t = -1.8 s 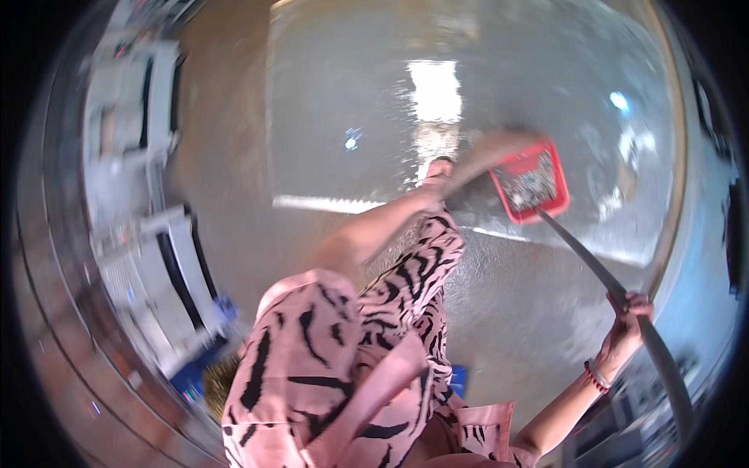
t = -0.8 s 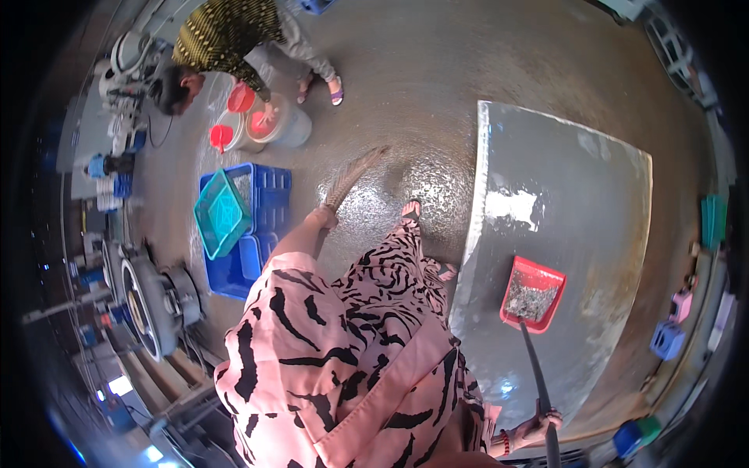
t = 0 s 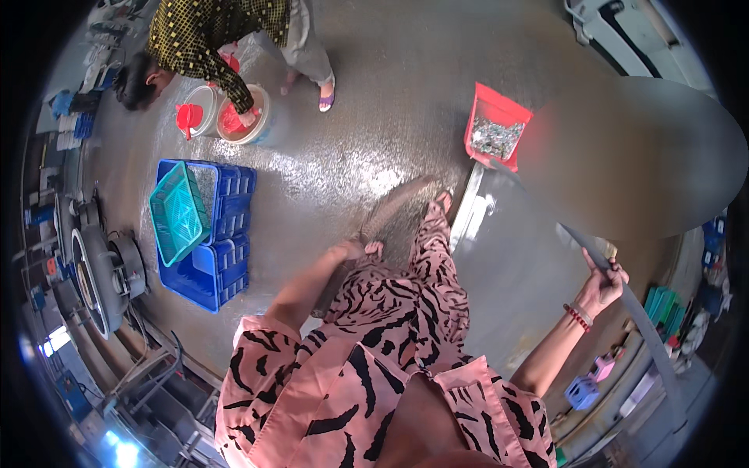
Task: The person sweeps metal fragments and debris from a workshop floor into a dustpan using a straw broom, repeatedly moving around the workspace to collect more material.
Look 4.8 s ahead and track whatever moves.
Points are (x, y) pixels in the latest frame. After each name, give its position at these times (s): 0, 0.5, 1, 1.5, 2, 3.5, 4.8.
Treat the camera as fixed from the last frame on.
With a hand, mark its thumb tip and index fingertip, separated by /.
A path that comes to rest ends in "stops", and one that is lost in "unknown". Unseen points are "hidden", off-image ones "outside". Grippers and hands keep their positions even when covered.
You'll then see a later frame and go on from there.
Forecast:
straw broom: (380, 216) (376, 192) (444, 192) (448, 113) (430, 83) (407, 45) (290, 58)
red long-handled dustpan: (497, 129) (498, 51) (445, 4) (408, 14) outside outside outside
left hand: (363, 258)/(357, 253) (381, 227)/(378, 230) (460, 188)/(460, 190) (452, 93)/(453, 97) (455, 73)/(445, 90) (443, 40)/(427, 53) (315, 54)/(312, 59)
right hand: (611, 273)/(618, 274) (626, 90)/(630, 84) outside outside outside outside outside

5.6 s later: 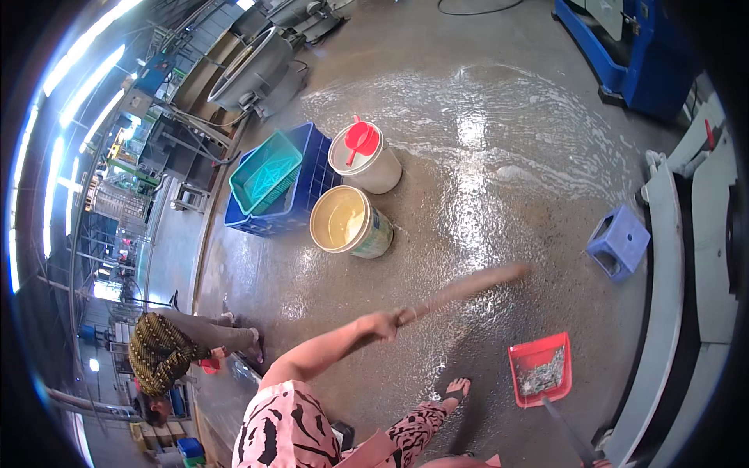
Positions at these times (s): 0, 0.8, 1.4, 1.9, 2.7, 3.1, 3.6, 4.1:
straw broom: (451, 294) (476, 382) (489, 381) (381, 439) outside (459, 440) (452, 435) (490, 456)
red long-handled dustpan: (541, 370) (541, 389) (542, 410) (530, 433) (526, 435) (517, 441) (521, 450) (543, 450)
left hand: (392, 337)/(406, 311) (427, 401)/(446, 386) (454, 418)/(455, 392) outside/(382, 452) outside outside/(442, 458) (444, 460)/(441, 438) outside
right hand: (598, 456)/(601, 454) outside/(589, 464) outside outside outside outside outside outside

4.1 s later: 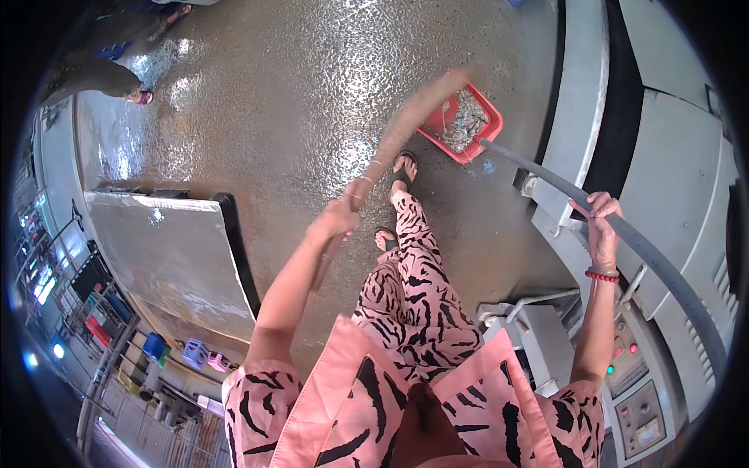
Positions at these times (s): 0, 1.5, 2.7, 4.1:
straw broom: (386, 152) (396, 258) (389, 303) (473, 212)
red long-handled dustpan: (461, 122) (432, 256) (443, 245) (521, 288)
left hand: (355, 216)/(354, 182) (409, 304)/(392, 284) (395, 345)/(388, 324) (454, 246)/(452, 220)
right hand: (593, 217)/(600, 215) (557, 330)/(562, 332) (574, 328)/(578, 333) (541, 357)/(546, 359)

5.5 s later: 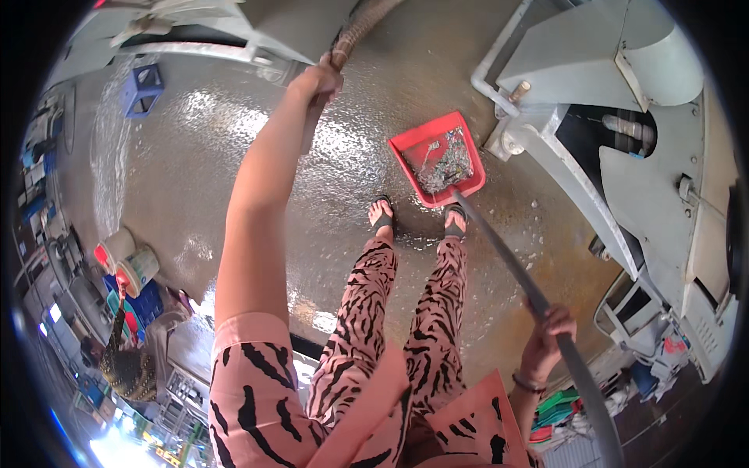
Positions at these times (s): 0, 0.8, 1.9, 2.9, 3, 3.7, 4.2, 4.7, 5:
straw broom: (345, 44) (334, 98) (307, 154) (488, 210) (483, 241) (326, 322) (208, 328) (259, 383) (235, 369)
red long-handled dustpan: (439, 159) (494, 198) (500, 260) (520, 308) (529, 324) (489, 386) (451, 356) (365, 343) (225, 334)
left hand: (343, 91)/(336, 59) (307, 146)/(310, 109) (304, 186)/(305, 189) (460, 239)/(471, 210) (442, 261)/(460, 241) (320, 327)/(328, 300) (243, 348)/(239, 344) (281, 392)/(280, 394) (260, 384)/(261, 385)
right hand: (544, 328)/(552, 335) (524, 338)/(531, 344) (515, 389)/(519, 393) (490, 404)/(490, 408) (490, 402)/(490, 407) (482, 395)/(483, 395) (488, 411)/(488, 408) (467, 391)/(472, 385) (311, 397)/(312, 392)

